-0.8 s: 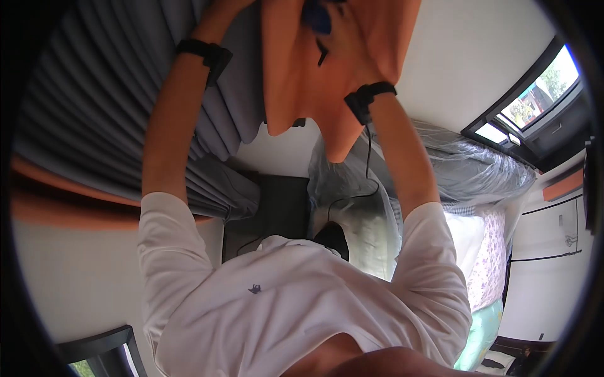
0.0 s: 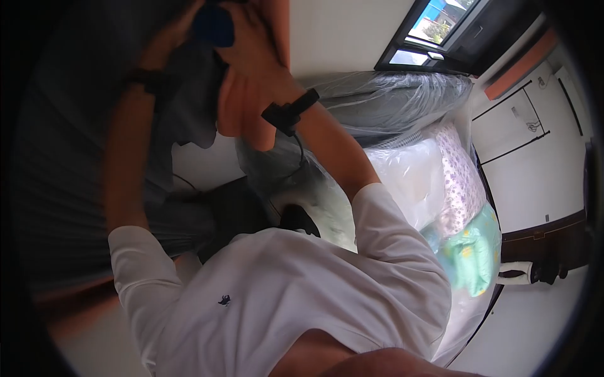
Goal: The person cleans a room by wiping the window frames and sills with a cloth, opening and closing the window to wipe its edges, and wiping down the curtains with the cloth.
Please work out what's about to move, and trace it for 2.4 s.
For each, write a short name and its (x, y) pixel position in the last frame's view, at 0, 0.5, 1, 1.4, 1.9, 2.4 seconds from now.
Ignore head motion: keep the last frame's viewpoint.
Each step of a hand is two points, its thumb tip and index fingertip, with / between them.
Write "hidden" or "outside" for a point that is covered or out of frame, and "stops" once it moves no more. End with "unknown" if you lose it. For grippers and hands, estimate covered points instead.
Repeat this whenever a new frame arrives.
blue cloth: (213, 25) (241, 74) (208, 49) (185, 1) (206, 83) (135, 68)
gray and orange curtain: (208, 71) (211, 63) (193, 71) (193, 60) (201, 51) (163, 89)
left hand: outside (142, 27)/outside (168, 40)/(155, 29) (208, 60)/(206, 50) (203, 100)/(205, 91) (107, 87)/(75, 96)
right hand: (234, 44)/(239, 9) (240, 67)/(243, 43) (222, 71)/(212, 48) (165, 13)/outside (221, 95)/(206, 74) (139, 81)/(135, 55)

